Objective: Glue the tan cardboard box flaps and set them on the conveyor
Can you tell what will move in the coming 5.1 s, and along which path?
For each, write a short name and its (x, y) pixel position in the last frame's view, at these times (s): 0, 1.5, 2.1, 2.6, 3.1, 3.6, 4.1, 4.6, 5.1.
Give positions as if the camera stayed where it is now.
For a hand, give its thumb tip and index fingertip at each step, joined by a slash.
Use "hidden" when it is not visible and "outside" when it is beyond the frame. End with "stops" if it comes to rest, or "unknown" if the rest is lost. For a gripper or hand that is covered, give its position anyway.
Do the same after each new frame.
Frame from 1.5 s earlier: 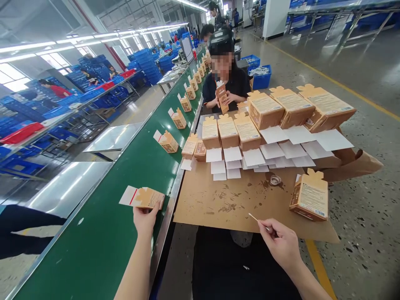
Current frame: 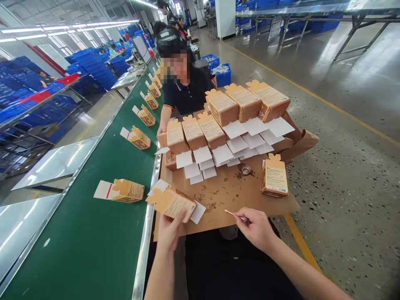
cotton glue swab: (234, 215) (236, 213) (244, 211) (248, 210) (213, 219) (236, 215) (240, 214) (242, 206) (249, 168)
tan cardboard box: (174, 204) (110, 232) (134, 141) stops
tan cardboard box: (163, 140) (163, 140) (163, 141) (142, 169) (184, 200) (195, 210) (108, 230) (123, 164) (123, 164)
tan cardboard box: hidden hidden hidden hidden (165, 152) (165, 152) (165, 152) (165, 152) (150, 157)
left hand: (181, 209)/(173, 199) (129, 227)/(97, 239) (164, 133)/(163, 137) (156, 180)/(152, 175) (195, 208)/(185, 200) (206, 217)/(189, 212) (137, 223)/(102, 238) (136, 180)/(134, 179) (149, 161)/(152, 163)
right hand: (236, 214)/(236, 224) (237, 212)/(241, 223) (245, 211)/(248, 223) (250, 210)/(252, 221) (215, 220)/(217, 228) (236, 215)/(241, 228) (240, 212)/(244, 224) (243, 207)/(245, 217) (254, 169)/(254, 176)

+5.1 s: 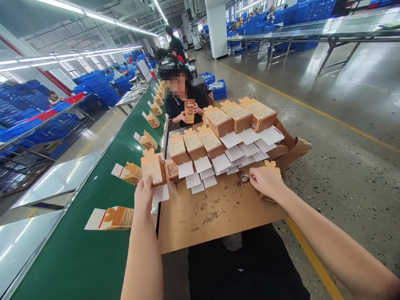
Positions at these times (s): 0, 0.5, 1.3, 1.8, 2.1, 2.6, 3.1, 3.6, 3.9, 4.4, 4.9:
cotton glue swab: (248, 176) (248, 176) (221, 229) (239, 224) (243, 221) (249, 213) (251, 211) (218, 230) (222, 225) (235, 228) (248, 218)
tan cardboard box: (153, 168) (184, 211) (190, 208) (199, 216) (181, 212) (131, 203) stops
tan cardboard box: hidden (169, 161) (169, 161) (169, 161) (169, 161) (169, 161) (176, 183) (183, 208) (189, 211) (198, 216) (118, 248)
left hand: (152, 172)/(154, 175) (193, 219)/(185, 211) (200, 217)/(190, 210) (211, 226)/(195, 218) unknown
right hand: (253, 177)/(253, 183) (250, 177)/(253, 182) (221, 227)/(222, 237) (237, 223)/(243, 236) (243, 220)/(246, 233) (249, 213)/(250, 222) (253, 214)/(253, 221) (220, 228)/(222, 240) (225, 224)/(226, 234) (234, 227)/(243, 241) (246, 218)/(251, 227)

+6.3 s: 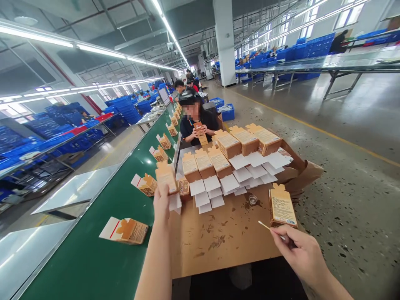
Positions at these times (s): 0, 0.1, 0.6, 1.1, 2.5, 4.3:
cotton glue swab: (267, 227) (267, 207) (254, 198) (241, 234) (257, 255) (268, 248)
tan cardboard box: (166, 177) (155, 198) (190, 230) (195, 238) (171, 253) (152, 190)
tan cardboard box: hidden hidden (180, 181) (180, 181) (180, 181) (146, 182)
left hand: (168, 181)/(168, 182) (160, 206)/(160, 201) (197, 238)/(191, 233) (201, 244)/(195, 239) (187, 255)/(169, 250) (153, 193)/(156, 190)
right hand: (272, 232)/(272, 239) (270, 211)/(271, 220) (260, 200)/(259, 205) (248, 236)/(249, 246) (257, 255)/(264, 273) (273, 251)/(276, 264)

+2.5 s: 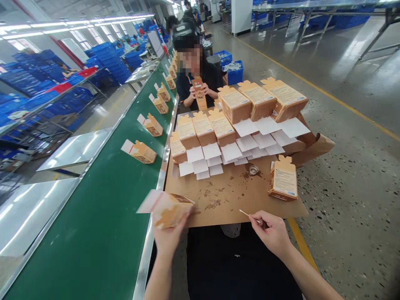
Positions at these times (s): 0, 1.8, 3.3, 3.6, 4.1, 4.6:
cotton glue swab: (248, 215) (260, 211) (247, 215) (245, 210) (260, 170) (254, 166)
tan cardboard box: (170, 210) (143, 154) stops
tan cardboard box: (177, 148) (137, 145) (135, 215) (120, 215) (123, 195) (123, 195)
tan cardboard box: hidden hidden (171, 139) (171, 139) (171, 139) (153, 155)
left hand: (185, 211)/(170, 206) (149, 158)/(153, 156) (160, 210)/(138, 211) (140, 212)/(114, 220) (148, 169)/(149, 171) (155, 166)/(158, 163)
right hand: (248, 215)/(252, 227) (264, 214)/(264, 223) (248, 216)/(252, 228) (246, 211)/(251, 223) (263, 171)/(268, 179) (259, 168)/(260, 175)

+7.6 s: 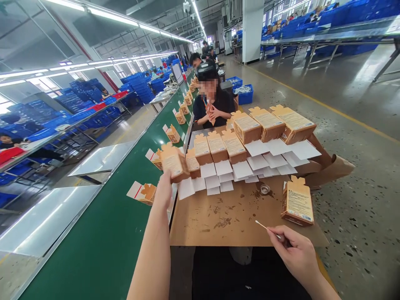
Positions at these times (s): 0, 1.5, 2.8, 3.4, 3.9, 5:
cotton glue swab: (265, 227) (245, 240) (276, 221) (268, 187) (227, 240) (252, 242)
tan cardboard box: hidden (185, 216) (160, 164) stops
tan cardboard box: hidden (201, 126) (183, 157) (203, 213) (202, 210) (161, 222)
right hand: (268, 231)/(266, 239) (247, 240)/(252, 256) (282, 225)/(279, 233) (269, 188)/(274, 196) (231, 243)/(232, 256) (254, 243)/(256, 257)

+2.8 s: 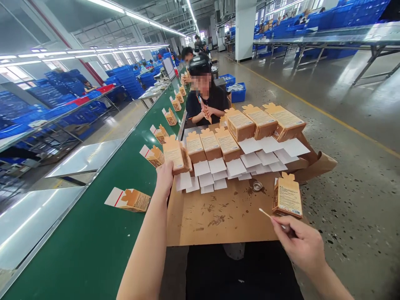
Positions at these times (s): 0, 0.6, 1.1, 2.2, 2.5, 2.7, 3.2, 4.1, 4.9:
cotton glue swab: (268, 216) (261, 184) (221, 237) (246, 237) (245, 230) (252, 228) (250, 226) (223, 236) (245, 233)
tan cardboard box: (176, 155) (197, 211) (196, 208) (154, 223) (121, 227) (126, 216) stops
tan cardboard box: (187, 162) (187, 162) (187, 162) (187, 162) (187, 162) (187, 162) (186, 159) (194, 211) (203, 220)
left hand: (172, 158)/(172, 158) (204, 222)/(196, 210) (205, 219)/(195, 211) (168, 222)/(143, 225) (140, 228)/(113, 234) (131, 237)/(102, 249) (185, 159)/(186, 164) (202, 221)/(191, 213) (210, 230)/(193, 219)
right hand: (274, 219)/(271, 227) (261, 185)/(266, 192) (225, 238)/(227, 251) (248, 238)/(249, 251) (248, 230)/(249, 241) (254, 229)/(255, 238) (253, 228)/(252, 237) (227, 237)/(228, 249) (247, 233)/(250, 249)

